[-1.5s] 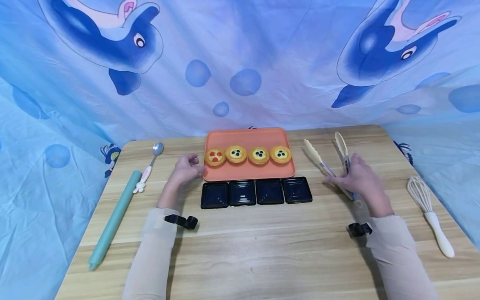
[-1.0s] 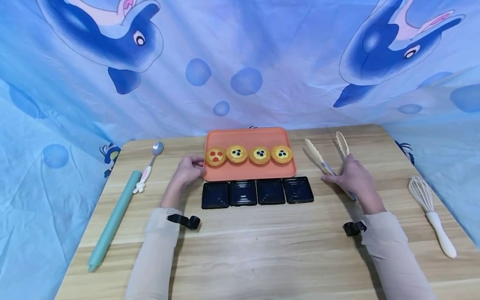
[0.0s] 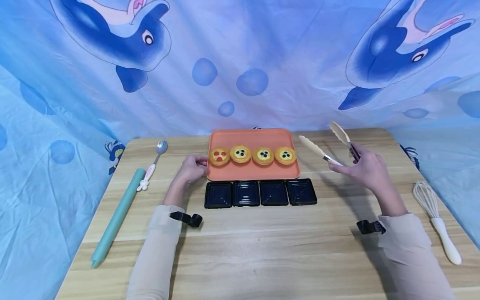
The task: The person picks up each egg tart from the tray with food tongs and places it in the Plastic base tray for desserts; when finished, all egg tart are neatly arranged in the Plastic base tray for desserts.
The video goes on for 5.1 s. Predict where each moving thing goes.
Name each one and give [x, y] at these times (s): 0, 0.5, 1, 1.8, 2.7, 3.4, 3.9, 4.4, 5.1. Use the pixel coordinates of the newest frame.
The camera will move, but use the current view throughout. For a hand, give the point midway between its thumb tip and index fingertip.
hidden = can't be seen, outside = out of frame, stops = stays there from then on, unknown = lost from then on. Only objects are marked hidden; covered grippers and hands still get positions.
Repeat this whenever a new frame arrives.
metal tongs with cream tips: [342, 155] [317, 163] [309, 164] [320, 162] [335, 193] [336, 197] [337, 188] [318, 163] [290, 159]
blueberry egg tart: [286, 156] [286, 156] [286, 156] [291, 154] [302, 185] [301, 189] stops
right hand: [337, 161] [315, 165] [310, 165] [321, 165] [337, 196] [338, 200] [341, 190] [321, 165] [289, 161]

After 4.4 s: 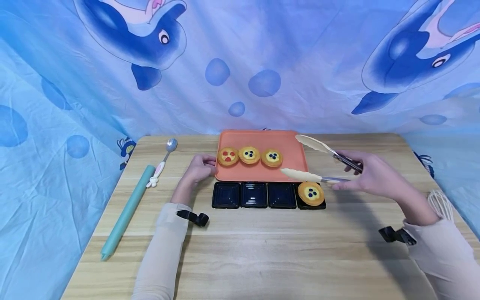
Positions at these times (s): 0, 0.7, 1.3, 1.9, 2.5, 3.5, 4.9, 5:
metal tongs with cream tips: [330, 167] [300, 162] [298, 162] [308, 153] [317, 172] [314, 191] [305, 163] [302, 159]
blueberry egg tart: [272, 157] [272, 157] [272, 156] [280, 147] [284, 168] [284, 192] stops
right hand: [332, 169] [299, 163] [296, 163] [308, 155] [320, 175] [316, 195] [308, 165] [303, 160]

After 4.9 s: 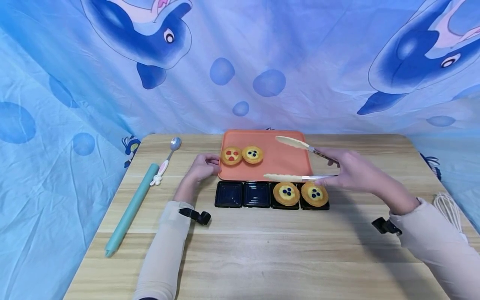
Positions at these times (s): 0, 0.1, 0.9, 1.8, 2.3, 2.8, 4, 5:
metal tongs with cream tips: [309, 163] [307, 159] [275, 157] [277, 157] [285, 151] [293, 166] [285, 189] [287, 187]
blueberry egg tart: [253, 155] [253, 155] [253, 155] [253, 155] [259, 147] [264, 164] [256, 190] [255, 190]
right hand: [312, 166] [307, 161] [272, 157] [275, 158] [285, 152] [292, 168] [285, 192] [287, 189]

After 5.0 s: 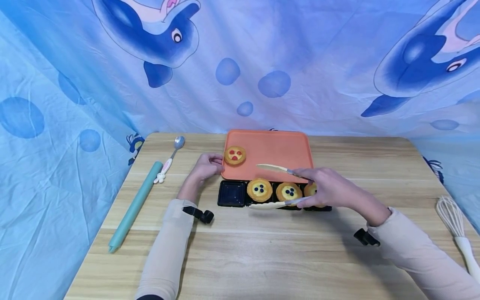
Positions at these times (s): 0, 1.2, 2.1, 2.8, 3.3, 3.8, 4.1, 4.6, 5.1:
metal tongs with cream tips: [290, 187] [266, 145] [260, 156] [262, 154] [265, 158] [263, 176] [261, 181] [258, 183] [257, 186]
egg tart with red fruit: [235, 156] [235, 156] [235, 156] [237, 152] [237, 157] [233, 179] [232, 186] [232, 189] [231, 190]
right hand: [291, 189] [264, 144] [256, 157] [258, 156] [263, 160] [262, 178] [260, 183] [256, 186] [255, 186]

